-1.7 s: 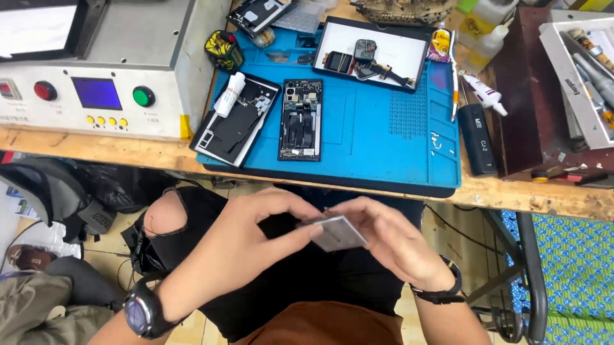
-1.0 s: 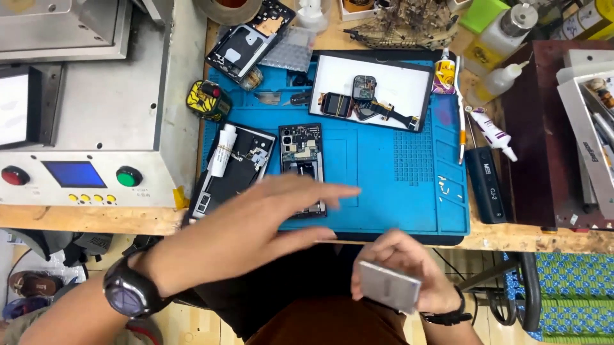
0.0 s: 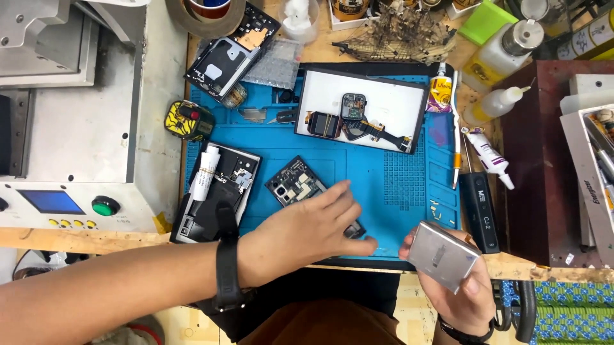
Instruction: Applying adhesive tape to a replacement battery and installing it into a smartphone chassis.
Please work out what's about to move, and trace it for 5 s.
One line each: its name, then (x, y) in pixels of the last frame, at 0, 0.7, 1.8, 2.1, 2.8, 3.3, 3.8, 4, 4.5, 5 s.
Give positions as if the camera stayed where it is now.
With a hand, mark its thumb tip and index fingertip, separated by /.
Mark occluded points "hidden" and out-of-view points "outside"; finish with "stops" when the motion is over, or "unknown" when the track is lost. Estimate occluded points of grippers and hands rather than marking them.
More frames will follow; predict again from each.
silver phone battery: (442, 257) (429, 240) (252, 254) (244, 253) (250, 248) (252, 240) (304, 211) (317, 213) (330, 213) (335, 209)
open black smartphone chassis: (313, 201) (319, 202) (319, 202) (319, 202) (319, 202) (319, 202) (319, 202) (319, 202) (326, 205) (331, 206)
left hand: (330, 225)/(367, 235) (303, 223)/(296, 190) (249, 272)/(251, 244) (241, 272)/(239, 240) (249, 265)/(245, 231) (250, 254)/(256, 225) (303, 228)/(323, 186) (310, 232)/(333, 190) (321, 220)/(343, 191) (322, 226)/(333, 183)
right hand: (466, 279)/(437, 234) (418, 272)/(430, 208) (322, 226)/(331, 181) (318, 226)/(322, 193) (317, 226)/(322, 217) (331, 232)/(332, 217) (335, 232)/(338, 202) (341, 234)/(360, 191) (338, 240)/(356, 192) (342, 229)/(348, 192)

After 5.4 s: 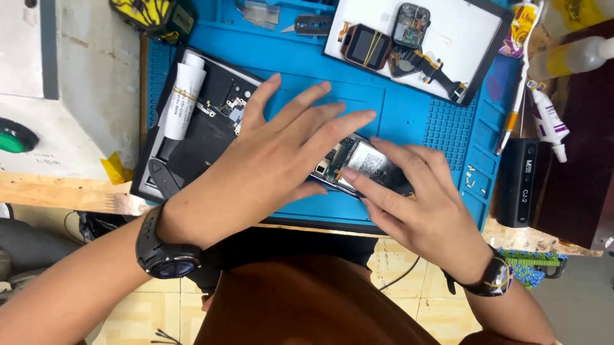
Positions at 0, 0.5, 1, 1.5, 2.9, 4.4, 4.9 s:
silver phone battery: (368, 167) (364, 169) (370, 166) (367, 167) (374, 173) stops
left hand: (321, 190)/(366, 118) (321, 188)/(351, 119) (320, 191)/(348, 118) (322, 187)/(343, 121) (345, 196)/(339, 173) (343, 204)/(342, 183) (341, 196)/(339, 178)
right hand: (363, 193)/(349, 173) (360, 200)/(389, 153) (371, 195)/(352, 176) (371, 199)/(345, 172) (382, 206)/(351, 175) (376, 202)/(350, 176) (383, 201)/(352, 175)

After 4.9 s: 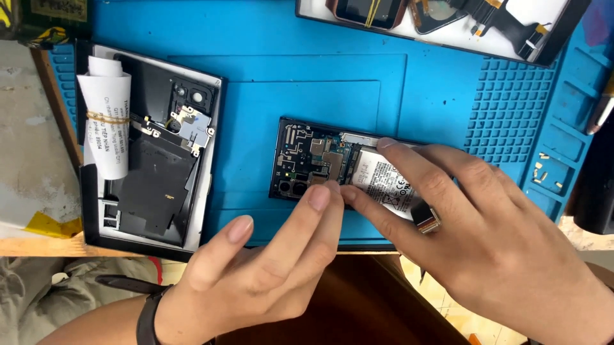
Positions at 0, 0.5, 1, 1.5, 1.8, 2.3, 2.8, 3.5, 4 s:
left hand: (332, 232)/(331, 198) (334, 251)/(339, 198) (324, 256)/(331, 196) (337, 243)/(333, 199) (334, 246)/(334, 198) (334, 249)/(339, 199) (335, 307)/(327, 299) (311, 260)/(306, 254) (313, 266)/(310, 260)
right hand: (400, 216)/(351, 188) (409, 223)/(375, 182) (424, 230)/(423, 210) (384, 226)/(361, 237) (391, 241)/(400, 149) (379, 252)/(359, 182) (331, 193)/(327, 180) (319, 192)/(323, 187) (330, 244)/(342, 172)

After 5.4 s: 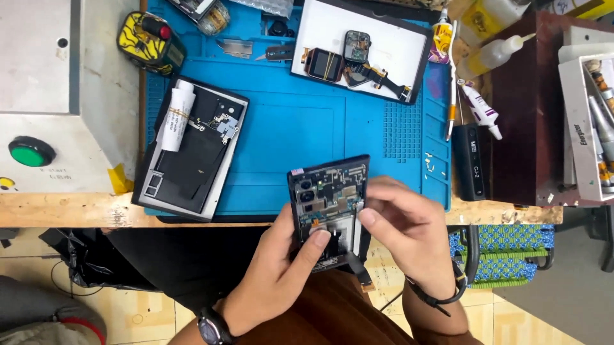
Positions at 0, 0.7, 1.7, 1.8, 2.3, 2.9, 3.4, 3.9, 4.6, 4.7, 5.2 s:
silver phone battery: (332, 240) (340, 246) (329, 248) (322, 247) (319, 237) (324, 238) (328, 236) (323, 240) stops
open black smartphone chassis: (329, 215) (336, 229) (325, 225) (317, 222) (316, 212) (323, 212) (326, 213) (321, 216) stops
left hand: (324, 232)/(332, 198) (319, 241)/(325, 217) (307, 236)/(315, 207) (304, 231)/(311, 202) (311, 222)/(311, 193) (314, 216)/(315, 193) (313, 211)/(315, 202) (312, 214)/(314, 200) (316, 217)/(318, 203) (317, 217)/(318, 204) (317, 214)/(318, 197)
right hand: (365, 213)/(359, 189) (355, 218)/(355, 203) (343, 217)/(339, 197) (342, 216)/(333, 195) (339, 212)/(330, 190) (323, 207)/(328, 181) (323, 208)/(329, 182) (324, 211)/(324, 183) (327, 212)/(329, 191) (327, 212)/(329, 190) (326, 212)/(326, 186)

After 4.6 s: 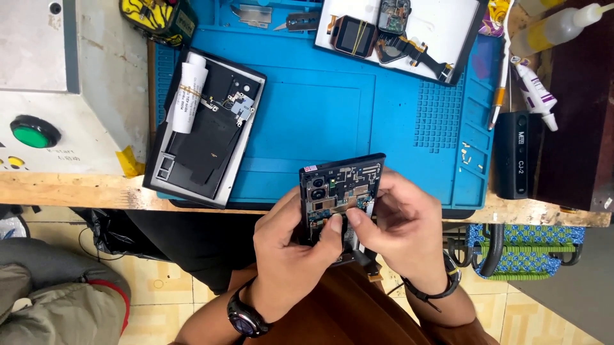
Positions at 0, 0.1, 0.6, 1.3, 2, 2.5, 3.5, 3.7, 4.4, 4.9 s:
silver phone battery: (342, 237) (342, 236) (338, 234) (334, 232) (337, 233) (339, 232) (346, 231) (345, 232) (345, 226) (343, 218)
open black smartphone chassis: (340, 210) (340, 210) (337, 208) (332, 206) (336, 204) (337, 204) (341, 203) (339, 203) (340, 201) (341, 193)
left hand: (337, 217)/(339, 201) (338, 217)/(339, 202) (337, 212)/(340, 194) (337, 210)/(333, 189) (343, 207)/(337, 188) (342, 208)/(339, 194) (351, 208)/(346, 187) (347, 208)/(344, 191) (354, 204)/(346, 183) (350, 196)/(350, 177)
right hand: (349, 211)/(352, 187) (349, 211)/(352, 186) (347, 210)/(349, 181) (350, 220)/(372, 155) (357, 206)/(361, 171) (357, 207)/(364, 173) (362, 207)/(367, 170) (363, 204)/(364, 167) (365, 203)/(371, 165) (369, 195)/(371, 156)

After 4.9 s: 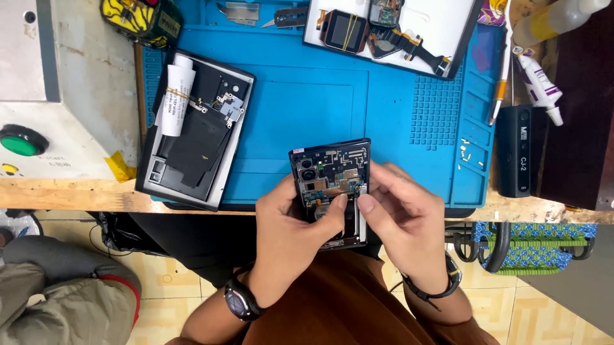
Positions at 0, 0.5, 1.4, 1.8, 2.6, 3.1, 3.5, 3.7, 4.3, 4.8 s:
silver phone battery: (334, 220) (349, 209) (345, 214) (348, 213) (354, 211) stops
open black smartphone chassis: (332, 195) (350, 183) (347, 188) (349, 187) (358, 189) (355, 190) stops
left hand: (341, 198)/(340, 179) (333, 203)/(331, 164) (326, 206)/(326, 178) (327, 205)/(327, 178) (337, 210)/(334, 179) (334, 208)/(333, 180) (335, 210)/(335, 182) (334, 209)/(335, 181) (332, 210)/(332, 179) (339, 210)/(334, 185)
right hand: (360, 197)/(362, 156) (369, 192)/(383, 147) (340, 196)/(373, 153) (341, 198)/(373, 153) (344, 196)/(380, 160) (349, 199)/(377, 158) (347, 198)/(377, 163) (346, 199)/(377, 164) (342, 198)/(373, 164) (343, 199)/(372, 169)

